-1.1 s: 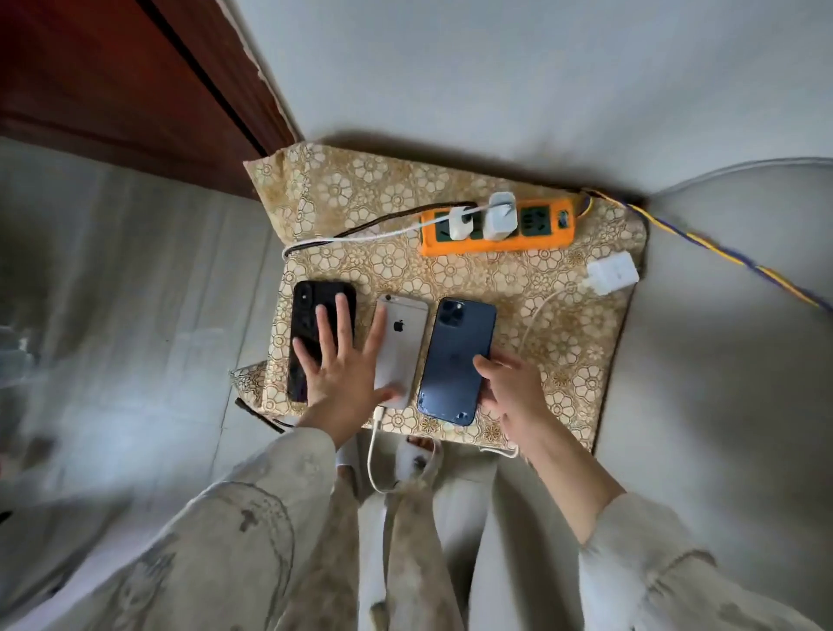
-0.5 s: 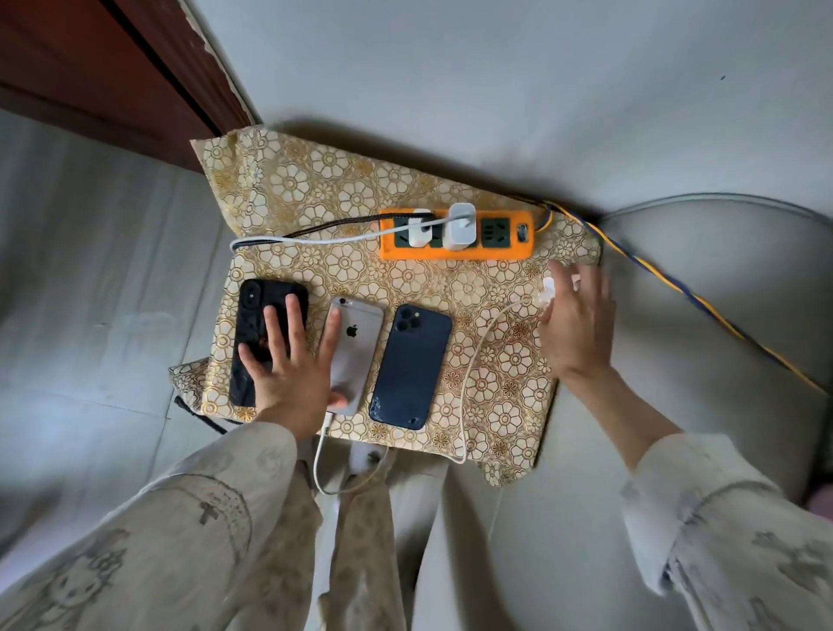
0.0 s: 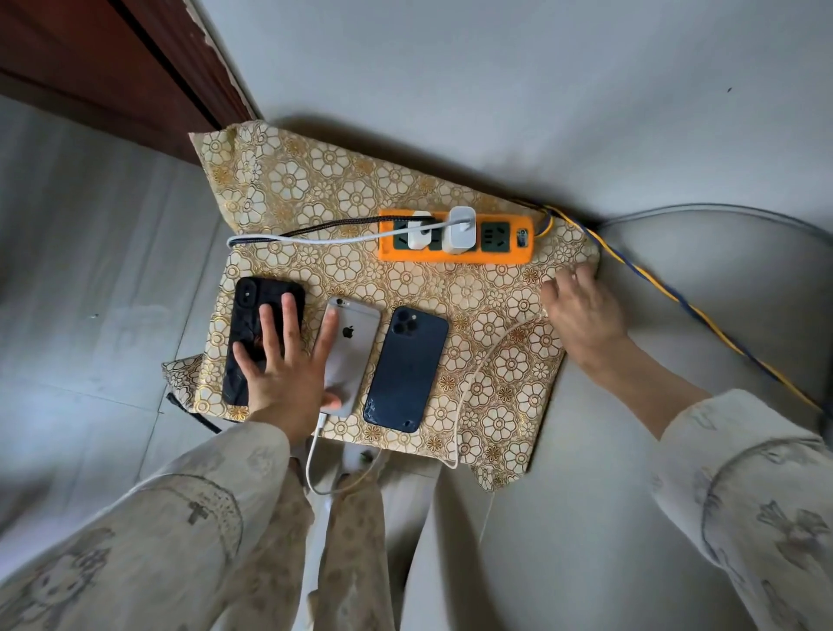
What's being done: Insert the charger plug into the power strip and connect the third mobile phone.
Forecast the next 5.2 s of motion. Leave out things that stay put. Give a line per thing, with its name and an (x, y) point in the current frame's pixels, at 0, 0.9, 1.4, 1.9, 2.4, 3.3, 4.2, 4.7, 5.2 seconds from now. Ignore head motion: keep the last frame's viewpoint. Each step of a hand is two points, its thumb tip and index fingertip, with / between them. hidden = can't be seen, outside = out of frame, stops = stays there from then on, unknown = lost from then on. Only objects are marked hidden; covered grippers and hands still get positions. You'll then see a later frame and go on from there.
white charger plug: (552, 289) (508, 230) (500, 232) stops
white charging cable: (459, 406) (509, 382) (510, 364) (493, 365) (493, 382) (439, 479) (431, 483) (491, 568) (416, 541)
left hand: (348, 397)/(324, 302) (349, 398)/(324, 302) (350, 398)/(322, 301) (351, 399)/(319, 300) (348, 393)/(323, 301) (378, 553)/(402, 495) (321, 548)/(350, 458) (277, 520)/(282, 508) (355, 598)/(364, 588)
right hand: (562, 302)/(556, 281) (512, 259)/(511, 210) (503, 261)/(505, 209) (498, 251)/(495, 204) (491, 265)/(521, 202) (444, 485)/(431, 493) (430, 574)/(400, 574) (515, 544)/(506, 547) (408, 471)/(388, 496)

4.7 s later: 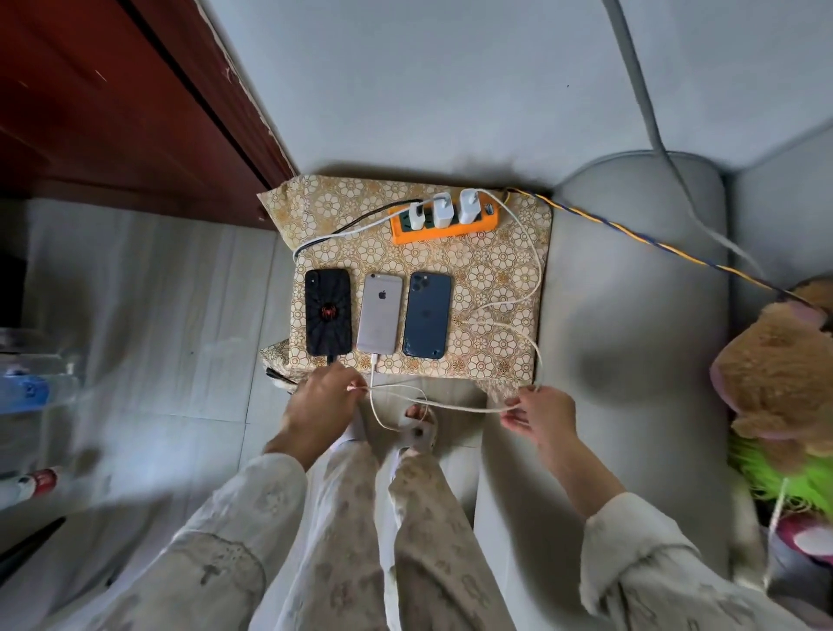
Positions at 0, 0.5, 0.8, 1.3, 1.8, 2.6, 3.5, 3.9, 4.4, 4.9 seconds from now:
white charging cable: (501, 409) (446, 391) (436, 386) (466, 359) (475, 364) (462, 353) (465, 360) (466, 366) (490, 330) (497, 323)
dark blue iPhone: (427, 314) (427, 314) (427, 314) (427, 314) (431, 311) (373, 312) (375, 316) (376, 319) (422, 321) (429, 318)
left hand: (358, 383)/(360, 382) (412, 411)/(417, 408) (412, 417)/(419, 410) (403, 353)/(411, 327) (424, 316)/(415, 318) (375, 319)/(382, 318) (378, 326)/(382, 323) (384, 332)/(386, 328) (411, 329)/(411, 326) (349, 362)/(347, 318)
right hand: (516, 396)/(510, 396) (433, 350)/(424, 370) (418, 349)/(413, 359) (460, 326)/(449, 331) (457, 329)/(445, 333) (414, 330)/(409, 335) (419, 338)/(412, 344) (423, 346)/(418, 364) (441, 334)/(434, 328) (447, 323)/(448, 322)

